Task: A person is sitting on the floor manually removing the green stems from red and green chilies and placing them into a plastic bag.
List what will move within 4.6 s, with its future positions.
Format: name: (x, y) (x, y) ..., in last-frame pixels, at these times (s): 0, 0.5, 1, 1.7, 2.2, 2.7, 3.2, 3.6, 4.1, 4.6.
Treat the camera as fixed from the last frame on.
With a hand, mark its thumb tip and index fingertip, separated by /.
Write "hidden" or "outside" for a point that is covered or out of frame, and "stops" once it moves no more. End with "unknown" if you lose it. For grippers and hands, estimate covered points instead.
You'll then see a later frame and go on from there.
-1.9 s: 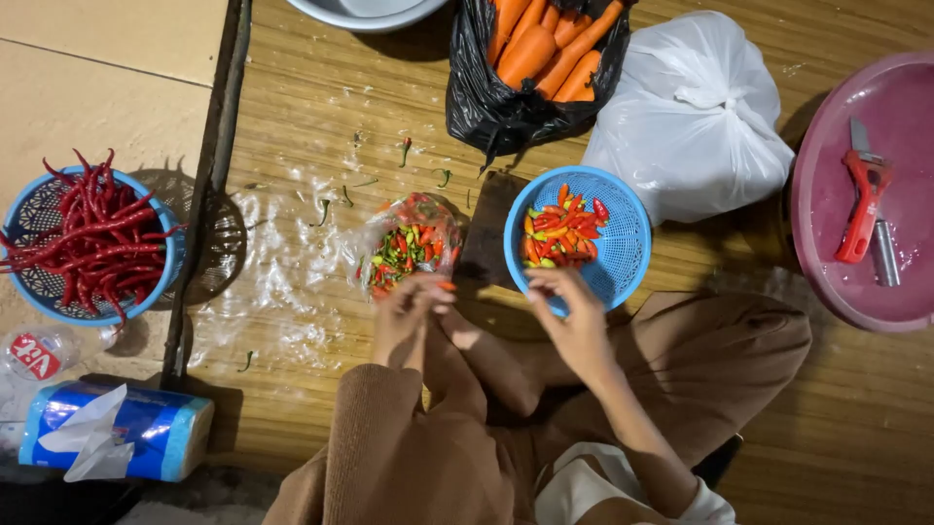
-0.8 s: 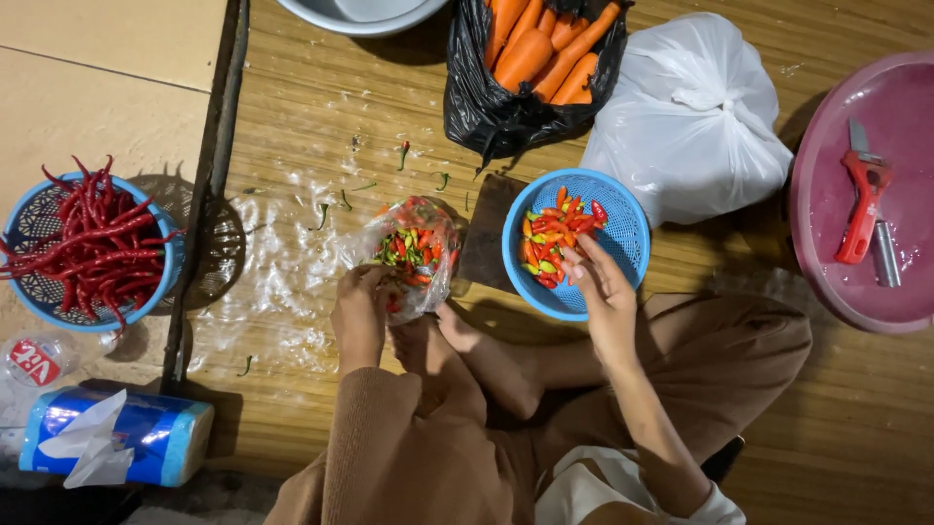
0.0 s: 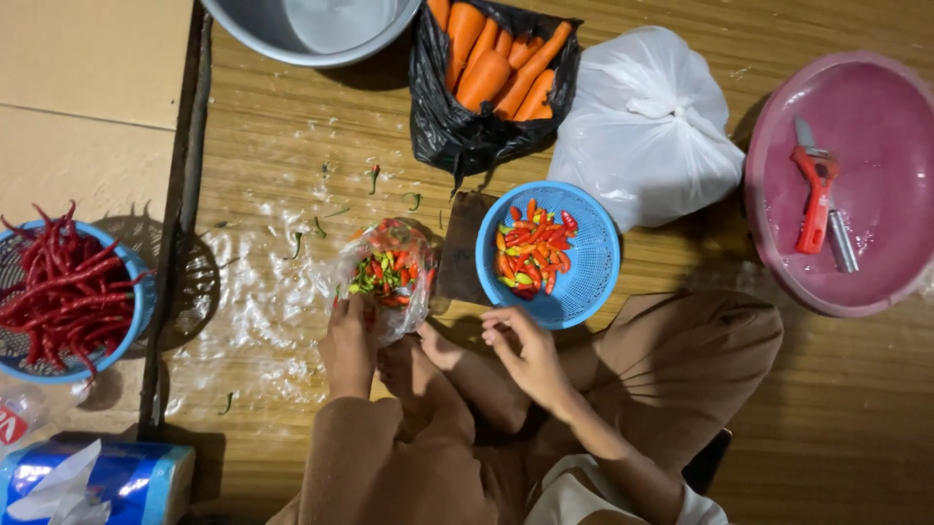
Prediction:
left hand: (379, 321)/(368, 312) (384, 332)/(377, 327) (472, 331)/(477, 325) (492, 346)/(499, 342) (439, 308)/(447, 305) (352, 304)/(344, 309) (354, 328)/(347, 324) (411, 326)/(412, 312) (464, 347)/(469, 359) (352, 334)/(357, 325)
right hand: (491, 331)/(482, 314) (487, 336)/(480, 326) (484, 341)/(487, 330) (506, 332)/(507, 344) (548, 291)/(538, 276) (570, 288)/(547, 280) (545, 300)/(530, 292) (449, 342)/(448, 312) (476, 330)/(479, 331) (548, 285)/(529, 259)

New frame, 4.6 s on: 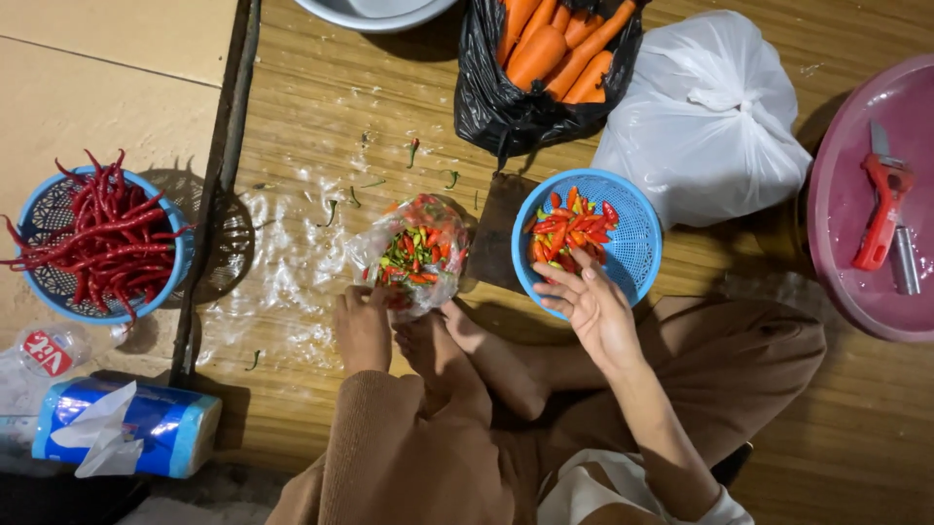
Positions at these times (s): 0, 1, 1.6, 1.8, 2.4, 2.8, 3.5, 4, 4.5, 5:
small red-orange chili: hidden hidden (510, 323) (510, 336) (560, 268) hidden hidden hidden hidden hidden
small red chili: hidden hidden hidden hidden hidden hidden (480, 293) (526, 286) hidden hidden
left hand: (380, 305)/(386, 297) (403, 294)/(395, 283) (499, 332)/(500, 330) (504, 343)/(505, 348) (445, 293)/(441, 284) (437, 265)/(418, 254) (459, 303)/(450, 288) (459, 302)/(463, 298) (418, 263)/(404, 262) (461, 313)/(453, 313)
right hand: (589, 274)/(572, 246) (564, 284)/(544, 273) (506, 330)/(502, 320) (512, 338)/(505, 332) (570, 283)/(563, 257) (566, 276)/(578, 234) (470, 298)/(477, 292) (531, 280)/(523, 272) (557, 276)/(571, 237) (484, 308)/(486, 280)

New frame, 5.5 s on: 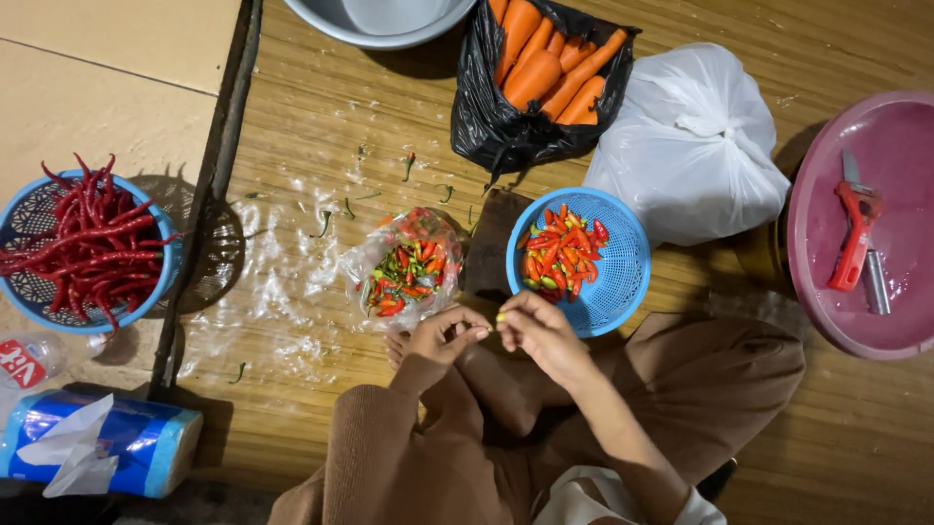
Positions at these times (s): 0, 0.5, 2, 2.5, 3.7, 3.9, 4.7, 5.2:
left hand: (488, 327)/(490, 325) (421, 257)/(406, 254) (417, 274)/(410, 255) (432, 302)/(425, 292) (400, 298)/(406, 284) (413, 269)/(394, 266) (481, 327)/(485, 316) (496, 331)/(497, 326)
right hand: (509, 316)/(500, 313) (591, 281)/(593, 256) (575, 280)/(568, 256) (528, 307)/(521, 289) (560, 278)/(560, 265) (567, 284)/(568, 266) (483, 323)/(478, 303) (507, 316)/(502, 320)

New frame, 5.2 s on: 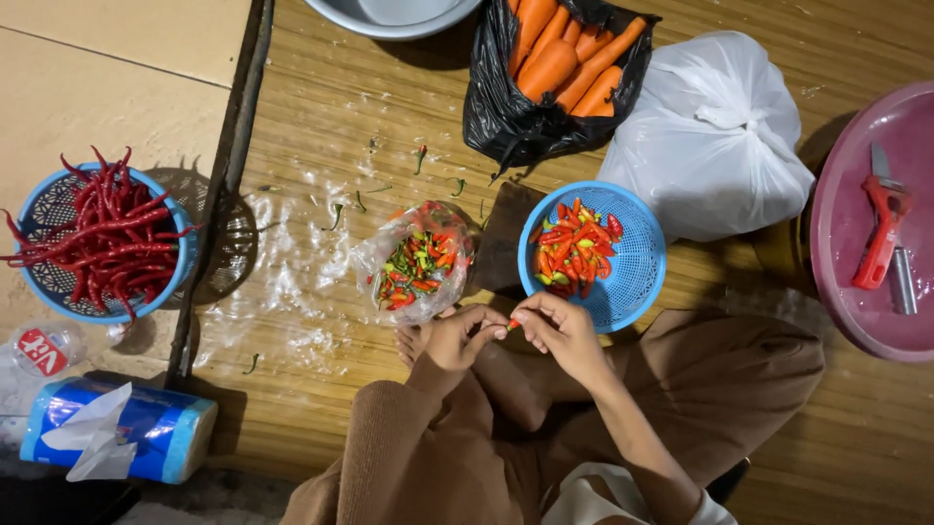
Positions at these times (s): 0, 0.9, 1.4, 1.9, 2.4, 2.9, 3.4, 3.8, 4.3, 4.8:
small red-orange chili: hidden hidden (508, 312) (568, 300) hidden hidden hidden hidden hidden hidden
small red-orange chili: hidden hidden hidden hidden hidden (519, 311) (527, 305) (587, 275) hidden hidden
left hand: (508, 328)/(510, 323) (396, 265)/(393, 262) (474, 309)/(481, 305) (437, 296)/(442, 292) (414, 230)/(418, 231) (516, 317)/(517, 305) (512, 309)/(515, 305) (418, 260)/(425, 259) (410, 244)/(408, 242) (437, 262)/(431, 257)
right hand: (521, 313)/(515, 317) (569, 286)/(559, 280) (493, 316)/(492, 304) (578, 280)/(570, 277) (569, 290)/(562, 275) (512, 322)/(516, 298) (527, 313)/(528, 306) (585, 281)/(587, 265) (557, 288)/(554, 272) (531, 308)/(525, 292)

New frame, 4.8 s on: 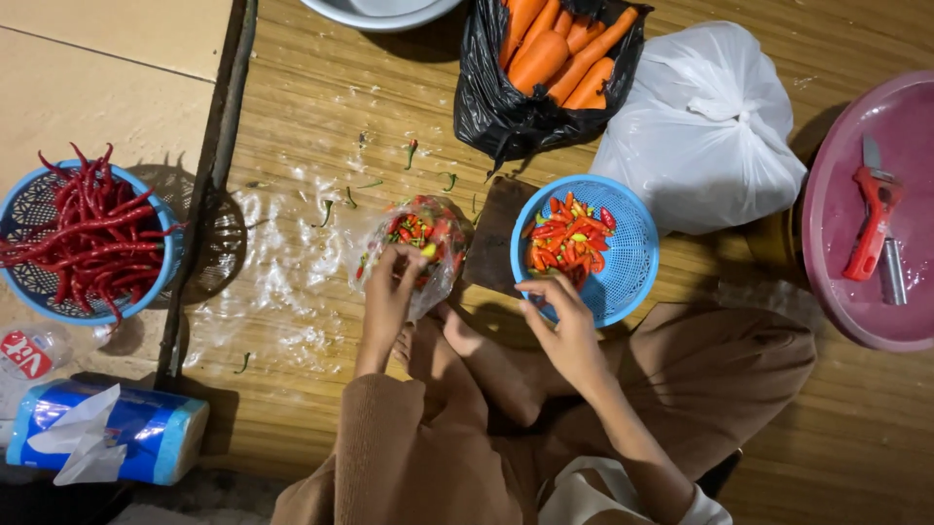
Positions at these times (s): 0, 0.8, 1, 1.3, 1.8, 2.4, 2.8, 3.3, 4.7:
clear plastic bag of chilies: (412, 255) (412, 255) (412, 255) (412, 255) (420, 256) (420, 258) (417, 265) (392, 257) (399, 260)
small yellow-green chili: (428, 251) (521, 329) (558, 292) hidden hidden hidden hidden hidden hidden
left hand: (427, 258)/(422, 253) (503, 335)/(508, 340) (451, 289)/(463, 281) (402, 234)/(387, 224) (386, 257)/(390, 250) (499, 286)/(500, 275) (407, 235)/(419, 215) (364, 204)/(379, 203) (439, 299)/(429, 289)
right hand: (522, 304)/(516, 288) (524, 309)/(514, 319) (567, 280)/(555, 278) (601, 265)/(593, 259) (583, 270)/(580, 251) (536, 288)/(530, 269) (440, 270)/(439, 216) (424, 237)/(410, 222) (443, 296)/(437, 276)

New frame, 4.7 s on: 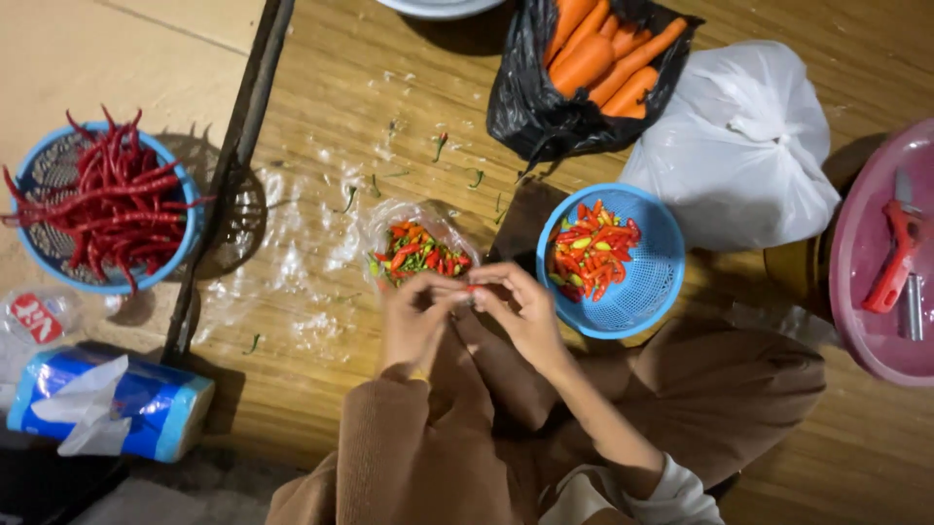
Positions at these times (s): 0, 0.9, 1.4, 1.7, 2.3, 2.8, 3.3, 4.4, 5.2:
small red chili: (473, 289) (546, 310) hidden hidden hidden hidden hidden hidden hidden
small red chili: hidden hidden hidden hidden (516, 299) (555, 320) hidden hidden hidden
left hand: (469, 294)/(459, 282) (528, 300)/(533, 304) (413, 296)/(417, 272) (414, 258)/(412, 242) (519, 308)/(512, 294) (533, 343)/(539, 341) (436, 281)/(420, 265) (523, 292)/(520, 274) (421, 272)/(410, 255)
right hand: (475, 291)/(471, 270) (565, 308)/(556, 303) (601, 271)/(608, 249) (585, 273)/(586, 254) (523, 303)/(522, 292) (559, 306)/(547, 308) (639, 262)/(636, 245) (529, 296)/(533, 282) (637, 269)/(642, 251)

